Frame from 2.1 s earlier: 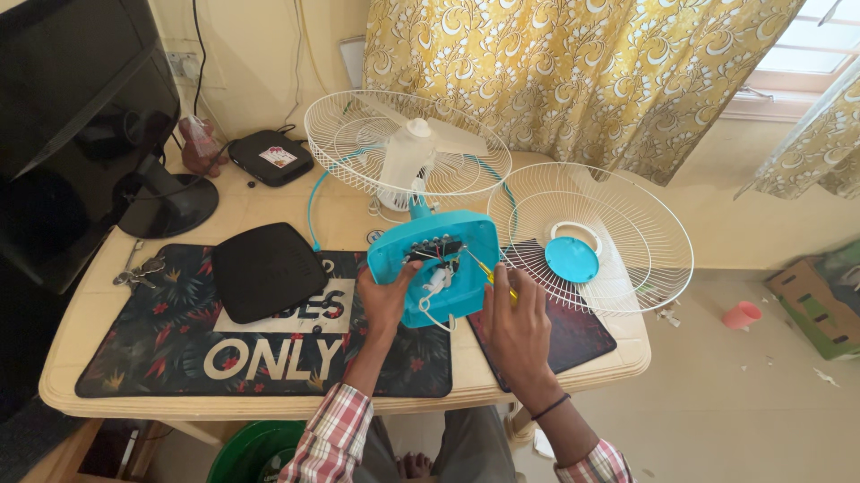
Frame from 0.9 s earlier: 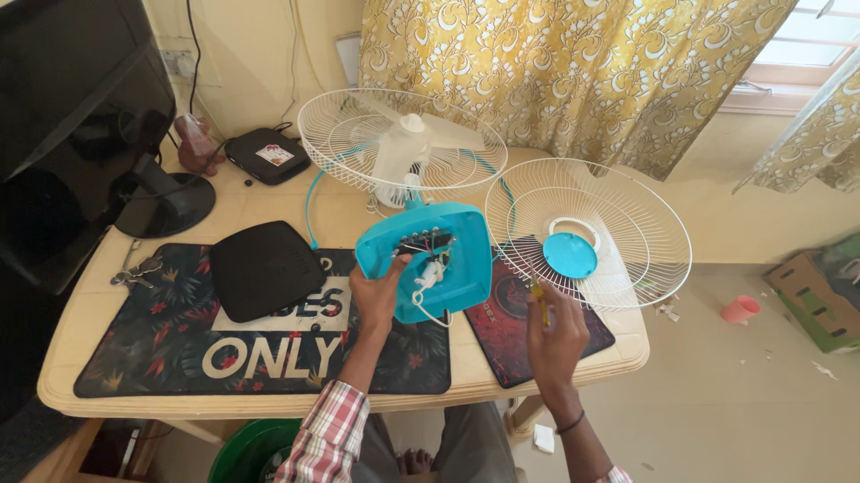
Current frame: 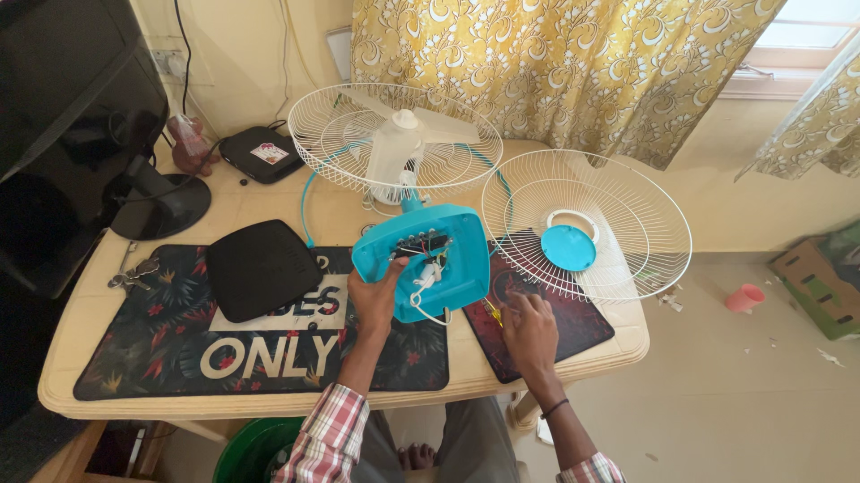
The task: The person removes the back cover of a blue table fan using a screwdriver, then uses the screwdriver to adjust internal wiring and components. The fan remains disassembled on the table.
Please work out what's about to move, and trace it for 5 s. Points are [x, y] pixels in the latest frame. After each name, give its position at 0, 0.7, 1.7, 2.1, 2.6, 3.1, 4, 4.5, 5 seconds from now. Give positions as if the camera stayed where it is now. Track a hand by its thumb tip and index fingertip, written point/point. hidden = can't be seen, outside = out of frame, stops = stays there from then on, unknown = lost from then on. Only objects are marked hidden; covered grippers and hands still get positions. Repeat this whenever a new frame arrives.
left hand: [404, 257]/[392, 250] [419, 269]/[407, 268] [416, 265]/[407, 263] [418, 261]/[407, 260] [418, 260]/[406, 259] [422, 260]/[410, 255] [422, 261]/[409, 261] [417, 263]/[405, 259] [399, 266]/[387, 262]
right hand: [505, 305]/[509, 294] [464, 250]/[464, 269] [457, 255]/[464, 257] [458, 261]/[463, 255] [472, 266]/[470, 251] [467, 262]/[481, 253] [465, 259]/[471, 260] [495, 273]/[494, 264] [522, 303]/[525, 303]

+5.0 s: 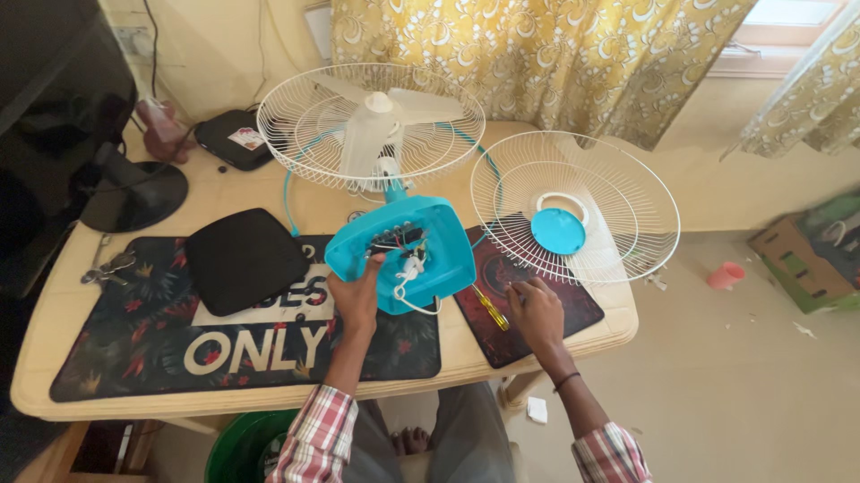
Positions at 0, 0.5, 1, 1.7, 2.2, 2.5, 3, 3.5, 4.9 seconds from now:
blue and white table fan: [396, 196] [394, 199] [393, 189] [377, 175] [371, 171] [373, 173] [381, 179] [386, 174] [389, 197]
yellow-handled screwdriver: [490, 309] [490, 309] [490, 309] [490, 309] [490, 309] [490, 309] [490, 309] [483, 311] [449, 288]
left hand: [382, 253]/[369, 250] [378, 255]/[364, 251] [381, 246]/[370, 242] [389, 222]/[375, 221] [380, 218]/[368, 218] [379, 220]/[369, 217] [388, 225]/[374, 219] [387, 224]/[375, 216] [405, 247]/[387, 228]
right hand: [508, 288]/[511, 287] [511, 286]/[513, 287] [489, 295]/[490, 292] [371, 321]/[368, 314] [374, 323]/[367, 317] [382, 326]/[375, 312] [457, 314]/[455, 304] [489, 327]/[494, 313] [464, 301]/[466, 279]

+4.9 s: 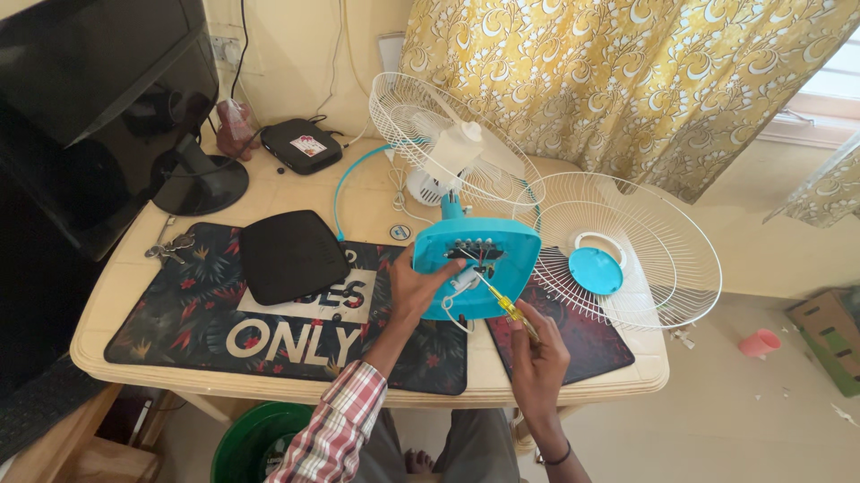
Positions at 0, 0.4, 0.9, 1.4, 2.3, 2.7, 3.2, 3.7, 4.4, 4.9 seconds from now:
yellow-handled screwdriver: [507, 305] [486, 295] [476, 294] [478, 293] [471, 288] [468, 284] [471, 291] [477, 288] [473, 292] [475, 284]
right hand: [516, 320]/[520, 300] [493, 313]/[497, 295] [486, 312]/[487, 295] [486, 311]/[489, 293] [472, 307]/[479, 287] [486, 319]/[475, 284] [473, 311]/[466, 285] [477, 304]/[484, 284] [480, 313]/[471, 283] [480, 308]/[474, 280]

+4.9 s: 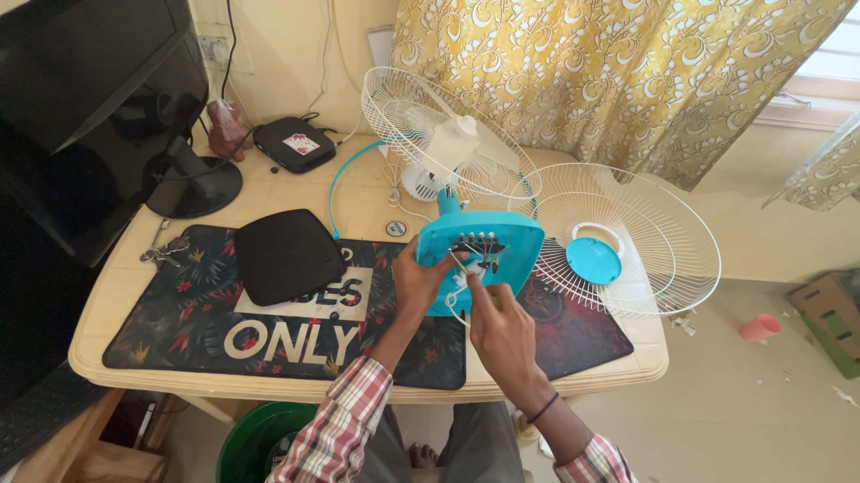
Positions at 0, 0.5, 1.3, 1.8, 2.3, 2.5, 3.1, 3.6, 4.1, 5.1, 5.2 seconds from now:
right hand: [477, 302]/[470, 273] [480, 292]/[486, 282] [478, 301]/[481, 270] [488, 296]/[481, 267] [489, 297]/[489, 276] [481, 306]/[475, 302] [479, 295]/[478, 294] [479, 293]/[483, 277] [478, 295]/[486, 278] stops

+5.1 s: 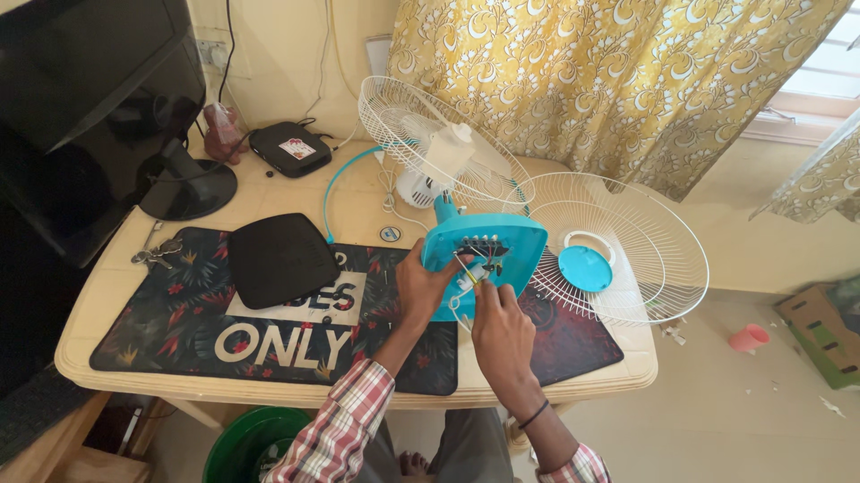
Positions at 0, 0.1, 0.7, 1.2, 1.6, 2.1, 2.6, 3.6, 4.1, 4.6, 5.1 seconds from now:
right hand: [479, 294]/[484, 287] [479, 292]/[485, 287] [489, 305]/[488, 275] [466, 299]/[472, 286] [475, 288]/[468, 286] [466, 291]/[475, 274] [482, 316]/[482, 270] [484, 318]/[483, 286] [480, 310]/[485, 292] stops

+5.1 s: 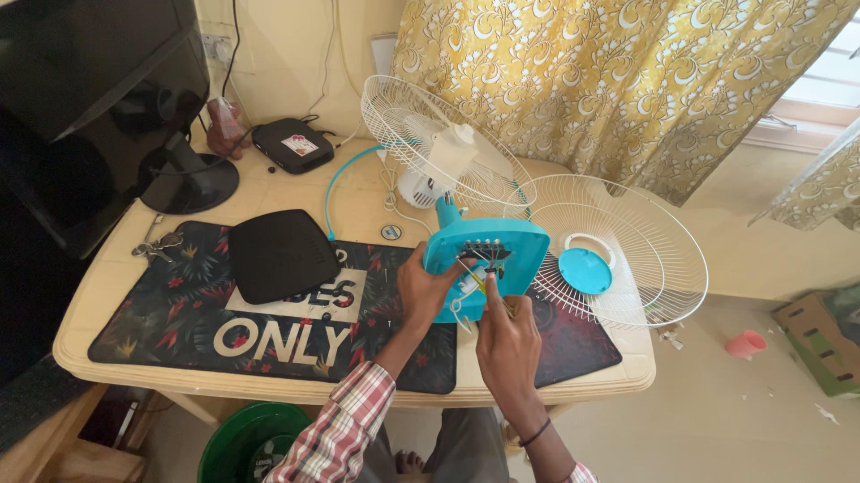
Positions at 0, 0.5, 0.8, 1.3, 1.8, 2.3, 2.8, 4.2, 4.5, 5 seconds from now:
yellow-handled screwdriver: [482, 286] [483, 288] [481, 284] [488, 291] [484, 290] [479, 283] [486, 292] [484, 288] [483, 291] [482, 304]
right hand: [487, 311]/[489, 278] [488, 309]/[493, 288] [489, 309]/[491, 281] [481, 316]/[482, 285] [486, 306]/[493, 286] [489, 312]/[487, 279] [489, 307]/[480, 280] [484, 299]/[495, 292] [484, 301]/[494, 287] [480, 309]/[485, 299]

